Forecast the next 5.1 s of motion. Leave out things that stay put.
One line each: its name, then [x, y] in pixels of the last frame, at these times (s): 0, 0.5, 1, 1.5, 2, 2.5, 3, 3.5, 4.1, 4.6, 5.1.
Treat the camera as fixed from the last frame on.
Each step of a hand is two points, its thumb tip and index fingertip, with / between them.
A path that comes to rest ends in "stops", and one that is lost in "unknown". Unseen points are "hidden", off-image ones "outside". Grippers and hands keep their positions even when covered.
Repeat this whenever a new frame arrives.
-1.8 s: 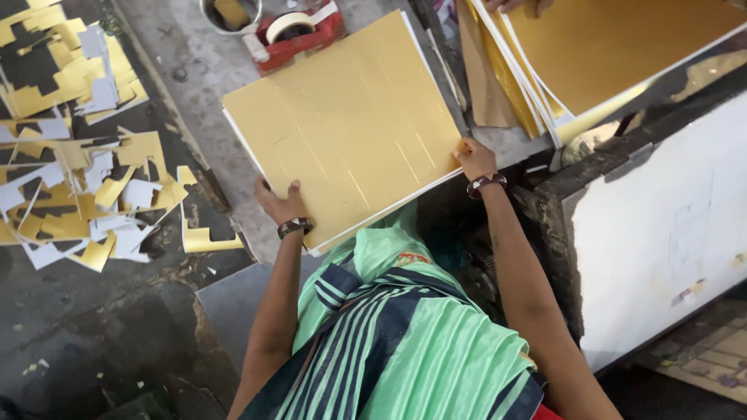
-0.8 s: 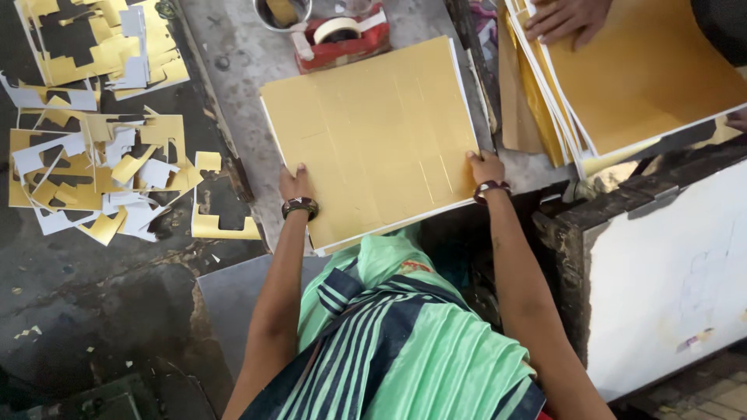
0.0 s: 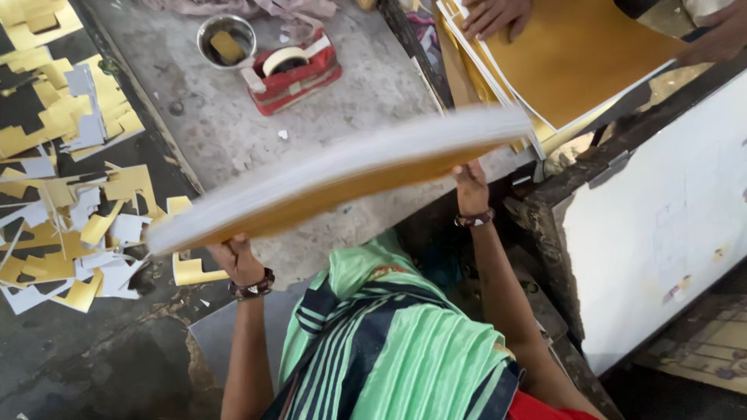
stack of gold die-cut card sheets: [348, 181] [353, 203] [335, 138] [345, 161] [347, 158] [352, 157] [352, 157] [352, 157] [342, 155] [340, 149] [336, 144]
red tape dispenser: [293, 75] [293, 75] [293, 75] [293, 75] [293, 75] [291, 64] [312, 58] stops
left hand: [241, 230]/[227, 222] [254, 231]/[221, 201] [251, 197]/[238, 187] [282, 186]/[279, 194] [287, 190]/[275, 199] [272, 94]/[236, 44] [297, 101]/[266, 56] [293, 107]/[248, 46] [275, 209]/[270, 207] [276, 189]/[269, 192] [274, 179]/[268, 177]
right hand: [458, 170]/[460, 150] [469, 158]/[456, 131] [448, 126]/[444, 122] [408, 119]/[427, 119] [408, 118]/[426, 115] [397, 150]/[400, 128] [378, 196]/[366, 157] [380, 188]/[367, 154] [437, 194]/[440, 192] [434, 175]/[440, 175] [432, 170]/[438, 171]

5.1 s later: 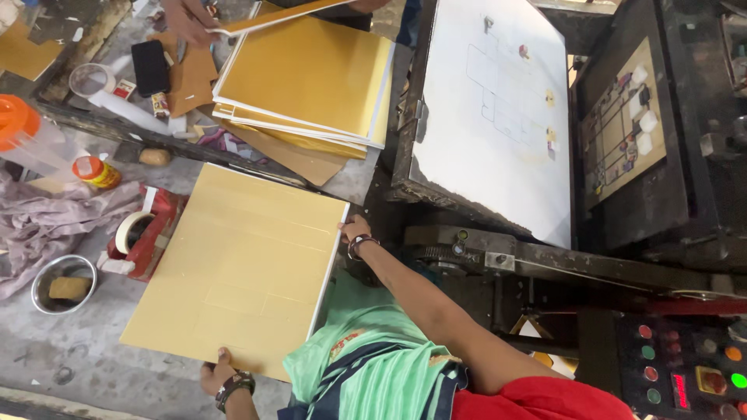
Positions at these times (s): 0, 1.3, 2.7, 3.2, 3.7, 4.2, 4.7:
left hand: [220, 340]/[214, 343] [220, 350]/[225, 356] [244, 336]/[232, 348] [311, 296]/[297, 302] [328, 297]/[312, 294] [326, 298]/[310, 292] [324, 299]/[308, 299]
right hand: [333, 218]/[339, 214] [317, 270]/[303, 247] unknown

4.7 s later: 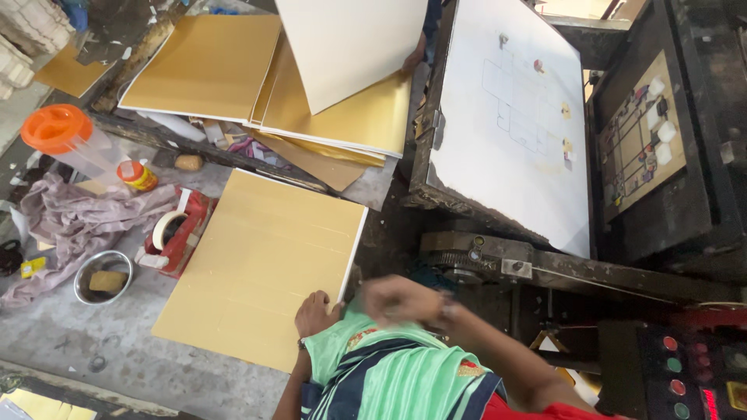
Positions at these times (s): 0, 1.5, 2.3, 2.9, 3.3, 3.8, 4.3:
left hand: [341, 303]/[325, 302] [341, 308]/[326, 304] [341, 308]/[326, 307] [342, 305]/[329, 303] [342, 301]/[324, 278] [343, 303]/[314, 279] [349, 316]/[316, 283]
right hand: [394, 334]/[383, 326] [337, 295]/[318, 273] [337, 296]/[319, 275] [341, 293]/[322, 273] [341, 293]/[323, 270] [343, 293]/[330, 275] [345, 247]/[350, 207]

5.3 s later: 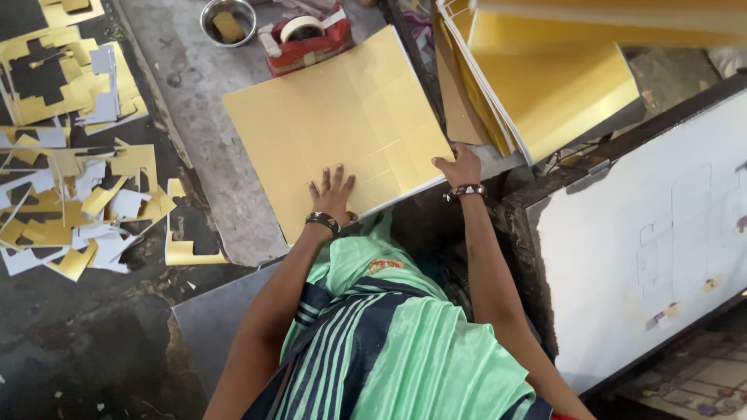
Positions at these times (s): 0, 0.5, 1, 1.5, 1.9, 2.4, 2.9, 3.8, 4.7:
stack of gold die-cut card sheets: [338, 135] [337, 132] [337, 132] [341, 139] [335, 143] [350, 144] [356, 148] [344, 151] [329, 160]
left hand: [353, 219]/[353, 175] [353, 221]/[357, 177] [354, 224]/[358, 180] [358, 229]/[358, 184] [362, 229]/[361, 184] [322, 161]/[306, 140] [262, 100]/[236, 100] [250, 114]/[263, 118] [227, 100]/[230, 112]
right hand: [432, 158]/[446, 146] [449, 143]/[440, 144] [443, 155]/[432, 152] [452, 146]/[442, 148] [438, 124]/[444, 146] [385, 172]/[392, 143] [366, 208]/[361, 167] [353, 190]/[341, 166] [344, 193]/[334, 170]

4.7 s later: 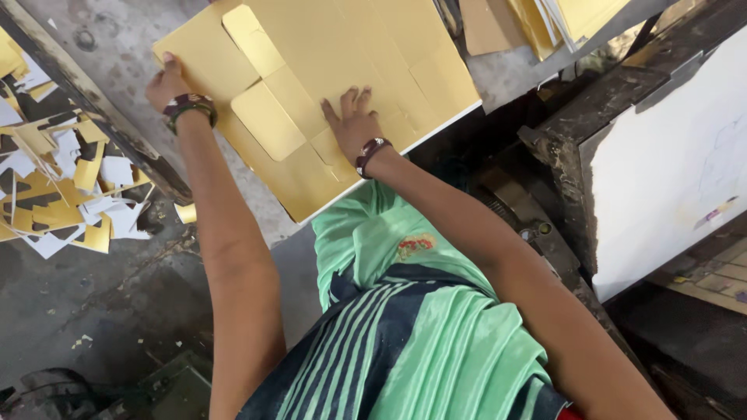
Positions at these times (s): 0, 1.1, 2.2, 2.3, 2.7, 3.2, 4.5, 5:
stack of gold die-cut card sheets: [317, 87] [328, 74] [332, 82] [331, 81] [339, 78] [336, 74] [328, 69] [321, 64]
left hand: [165, 34]/[177, 49] [243, 46]/[225, 15] [368, 77]/[353, 28] [369, 78]/[351, 29] [367, 84]/[350, 37] [366, 78]/[348, 31] [363, 75]/[346, 32] [351, 68]/[331, 21]
right hand: [345, 124]/[327, 97] [378, 53]/[379, 5] outside outside outside outside [379, 2]/outside [384, 17]/outside

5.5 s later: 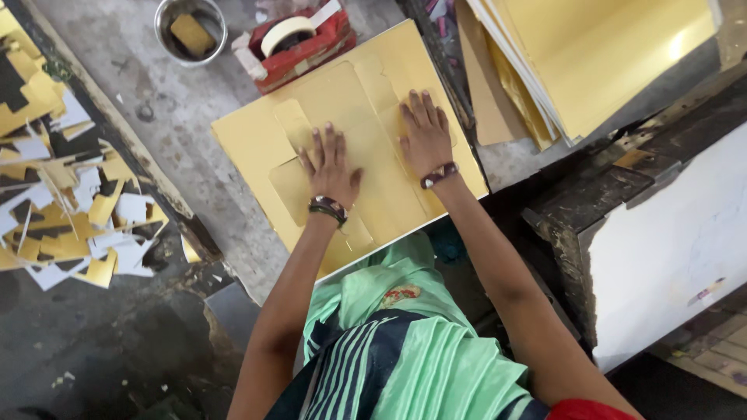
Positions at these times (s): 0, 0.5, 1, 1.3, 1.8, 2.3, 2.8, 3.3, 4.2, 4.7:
left hand: [363, 176]/[341, 135] [377, 205]/[352, 158] [379, 198]/[355, 152] [377, 190]/[356, 138] [372, 193]/[364, 140] [380, 181]/[370, 136] [376, 186]/[371, 143] [378, 183]/[369, 139] [364, 216]/[357, 178] [353, 223]/[348, 192]
right hand: [402, 141]/[403, 108] [393, 174]/[395, 135] [398, 155]/[398, 111] [394, 167]/[392, 123] [385, 185]/[376, 137] [385, 181]/[380, 140] [384, 178]/[379, 141] [385, 176]/[383, 141] [376, 190]/[374, 175] [353, 211]/[350, 188]

